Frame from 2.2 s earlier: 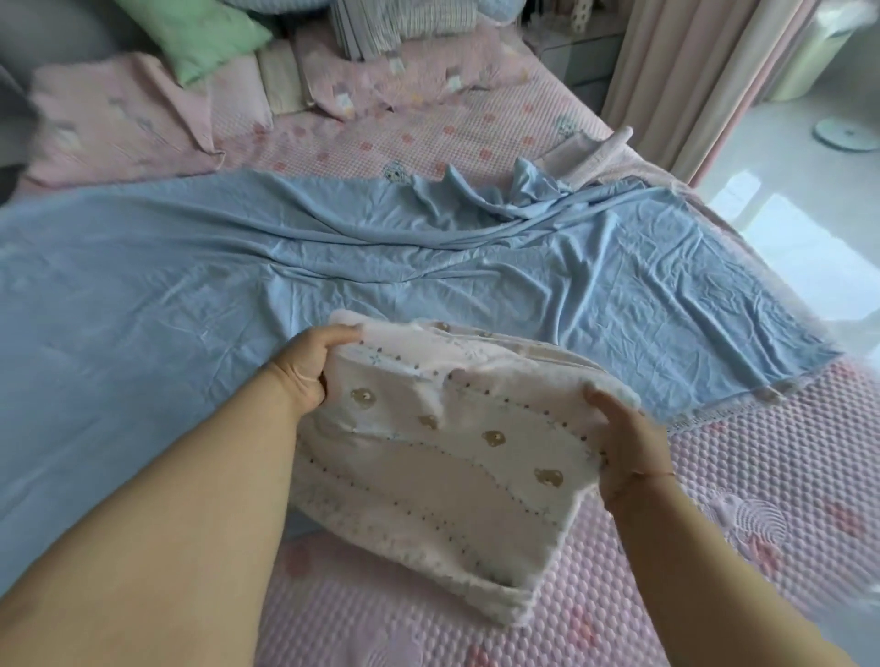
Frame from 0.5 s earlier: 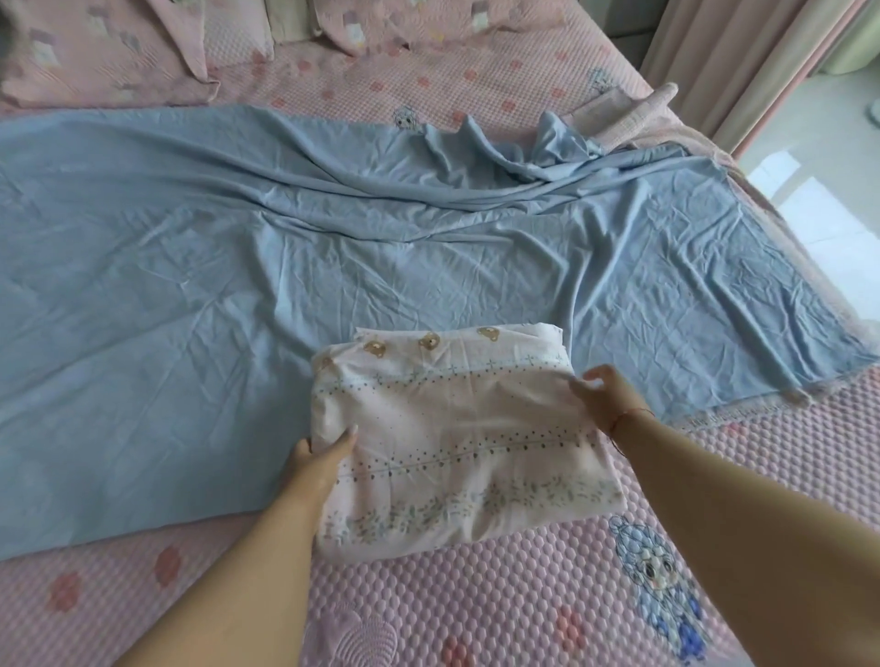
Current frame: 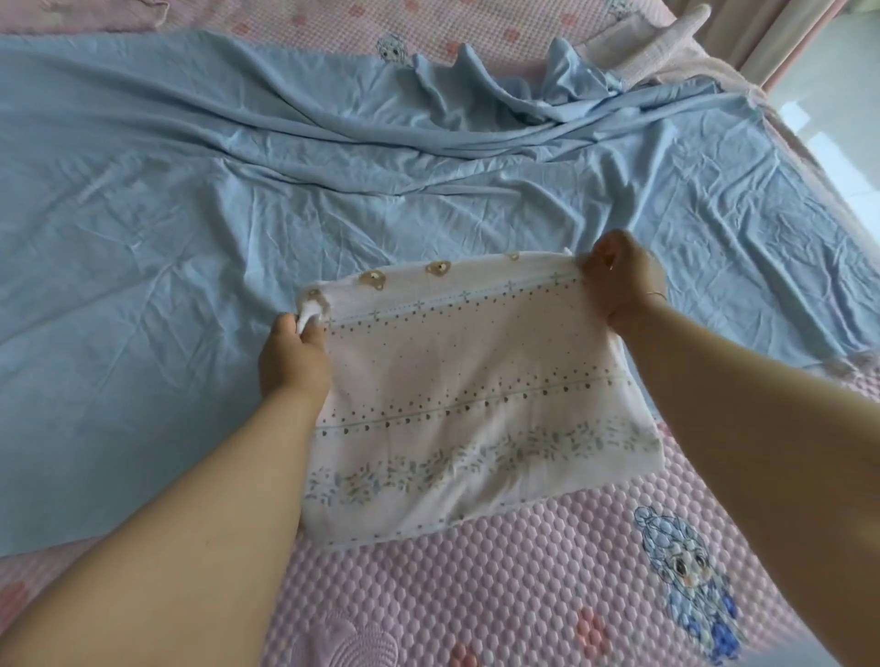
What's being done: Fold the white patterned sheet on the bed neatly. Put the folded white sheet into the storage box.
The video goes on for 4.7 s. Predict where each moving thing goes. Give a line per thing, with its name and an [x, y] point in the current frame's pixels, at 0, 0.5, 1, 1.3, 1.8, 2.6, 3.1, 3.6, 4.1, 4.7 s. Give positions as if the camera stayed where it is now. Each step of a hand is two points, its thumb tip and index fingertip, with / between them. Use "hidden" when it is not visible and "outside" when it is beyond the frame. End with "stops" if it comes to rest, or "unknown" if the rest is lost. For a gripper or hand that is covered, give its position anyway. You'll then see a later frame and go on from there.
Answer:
white patterned sheet: [474, 396] [460, 413] [464, 418] [480, 406] [603, 440] outside hidden hidden outside outside
left hand: [308, 315]/[302, 331] [380, 349]/[363, 321] [337, 353]/[313, 391] [340, 317]/[320, 363] [441, 287]/[405, 329] outside unknown
right hand: [592, 252]/[596, 256] [521, 326]/[533, 297] [555, 324]/[583, 348] [592, 318]/[600, 357] [801, 347]/[792, 384] unknown

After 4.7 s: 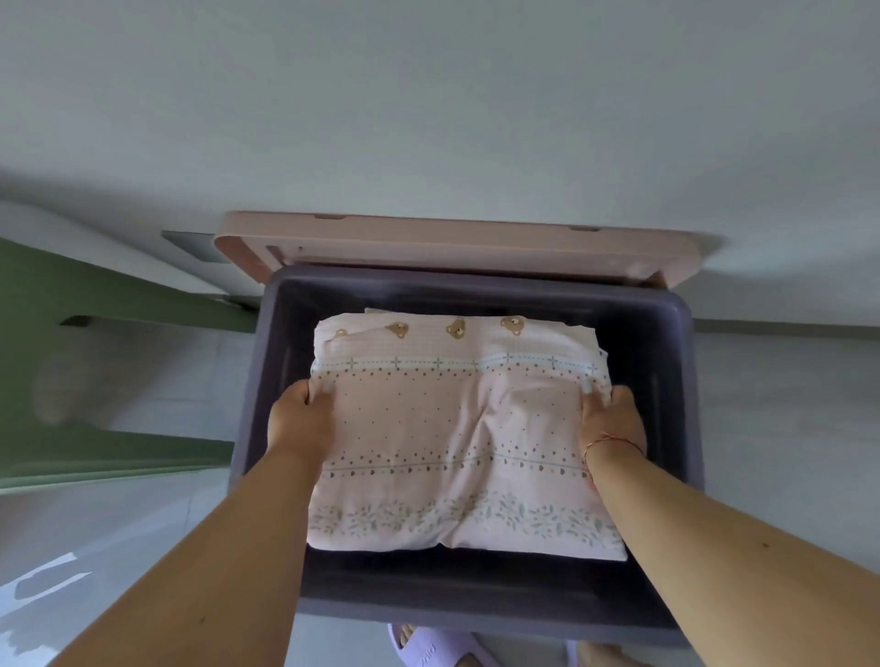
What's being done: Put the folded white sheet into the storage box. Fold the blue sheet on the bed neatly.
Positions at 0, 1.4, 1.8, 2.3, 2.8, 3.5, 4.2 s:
left hand: [324, 376]/[331, 403] [439, 443]/[404, 361] [449, 407]/[394, 378] [254, 338]/[238, 336] unknown
right hand: [592, 379]/[602, 397] [487, 464]/[503, 380] [503, 408]/[537, 372] [468, 128]/[488, 279] unknown

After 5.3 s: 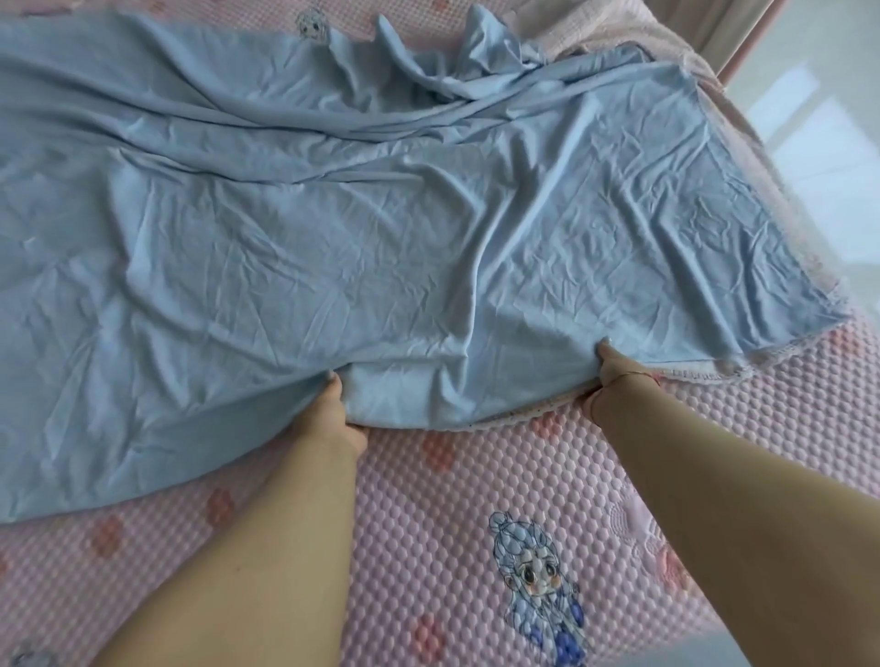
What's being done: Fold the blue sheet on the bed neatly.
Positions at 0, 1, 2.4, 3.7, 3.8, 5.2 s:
blue sheet: [316, 254] [315, 416] [600, 281] [545, 283] [531, 300] [300, 262]
pink checked sheet with lace trim: [619, 30] [807, 136] outside outside outside hidden
left hand: [339, 367]/[360, 376] [325, 512]/[323, 528] [762, 398]/[735, 423] [724, 386]/[721, 408] [671, 391]/[675, 413] outside
right hand: [591, 331]/[585, 353] [664, 454]/[664, 471] outside/[867, 415] outside [878, 382]/[872, 418] [75, 530]/[57, 574]

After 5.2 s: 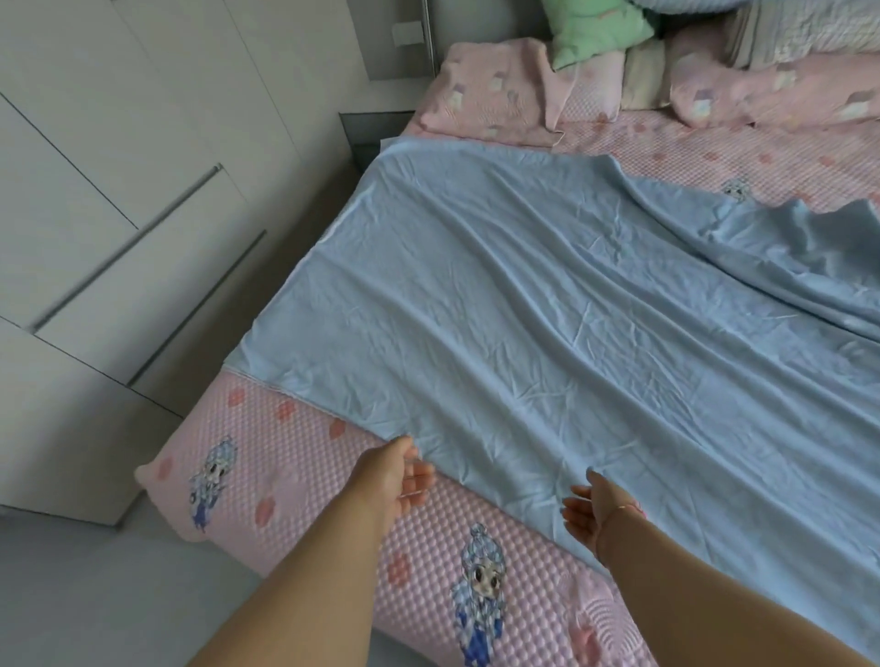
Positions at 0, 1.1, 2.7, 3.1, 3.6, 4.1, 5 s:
blue sheet: [605, 337] [605, 337] [343, 386] [318, 374] [287, 355] [307, 350] [292, 353]
left hand: [410, 441]/[423, 458] [241, 354]/[247, 372] [131, 455]/[138, 460] [154, 448]/[153, 475] [150, 444]/[139, 443] [169, 423]/[172, 414] [138, 419]/[163, 425]
right hand: [585, 472]/[566, 493] [360, 389]/[368, 401] [275, 519]/[284, 551] [254, 444]/[244, 456] [237, 440]/[237, 451] [175, 416]/[177, 420] [170, 430]/[167, 431]

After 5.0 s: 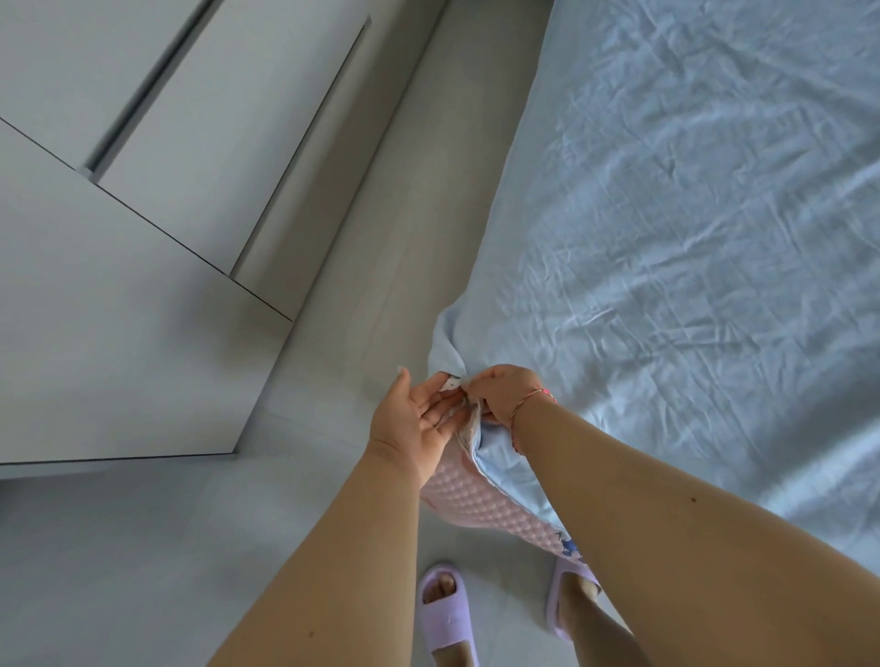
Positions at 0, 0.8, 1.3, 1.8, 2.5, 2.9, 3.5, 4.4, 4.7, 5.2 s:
blue sheet: [715, 261] [724, 249] [859, 206] outside outside hidden hidden hidden hidden hidden
left hand: [410, 368]/[457, 379] [414, 313]/[441, 336] [339, 213]/[346, 234] [659, 254]/[640, 261] outside unknown
right hand: [459, 385]/[466, 389] [468, 332]/[469, 346] [488, 393]/[482, 396] [730, 229]/[700, 258] outside unknown

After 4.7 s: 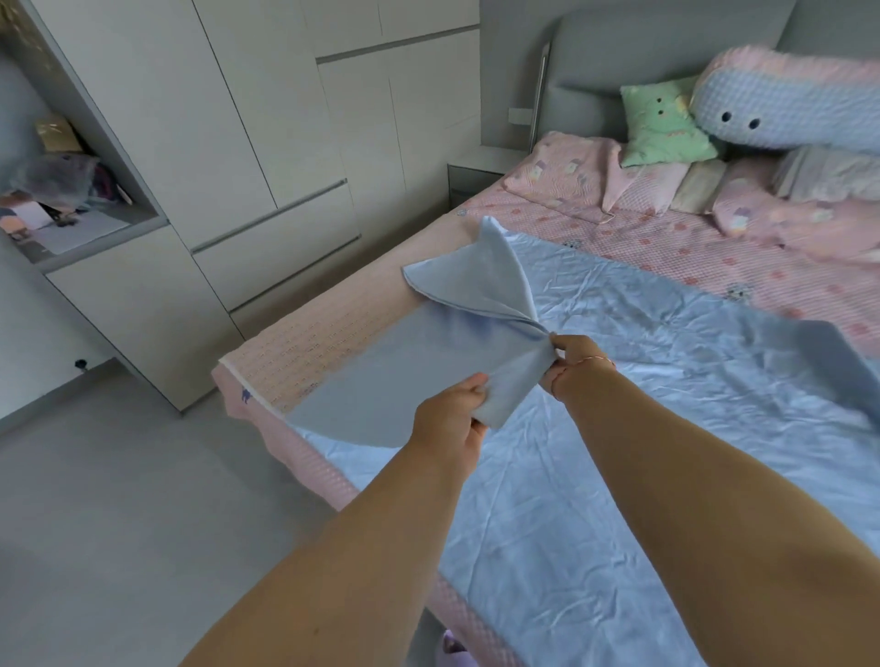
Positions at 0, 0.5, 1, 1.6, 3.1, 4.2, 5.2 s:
blue sheet: [591, 426] [729, 510] outside outside outside [546, 463] [546, 463]
left hand: [488, 393]/[490, 377] [631, 496]/[635, 458] outside/[859, 551] outside outside outside outside
right hand: [542, 343]/[533, 334] [660, 415]/[657, 411] [844, 417]/[840, 436] outside outside outside outside

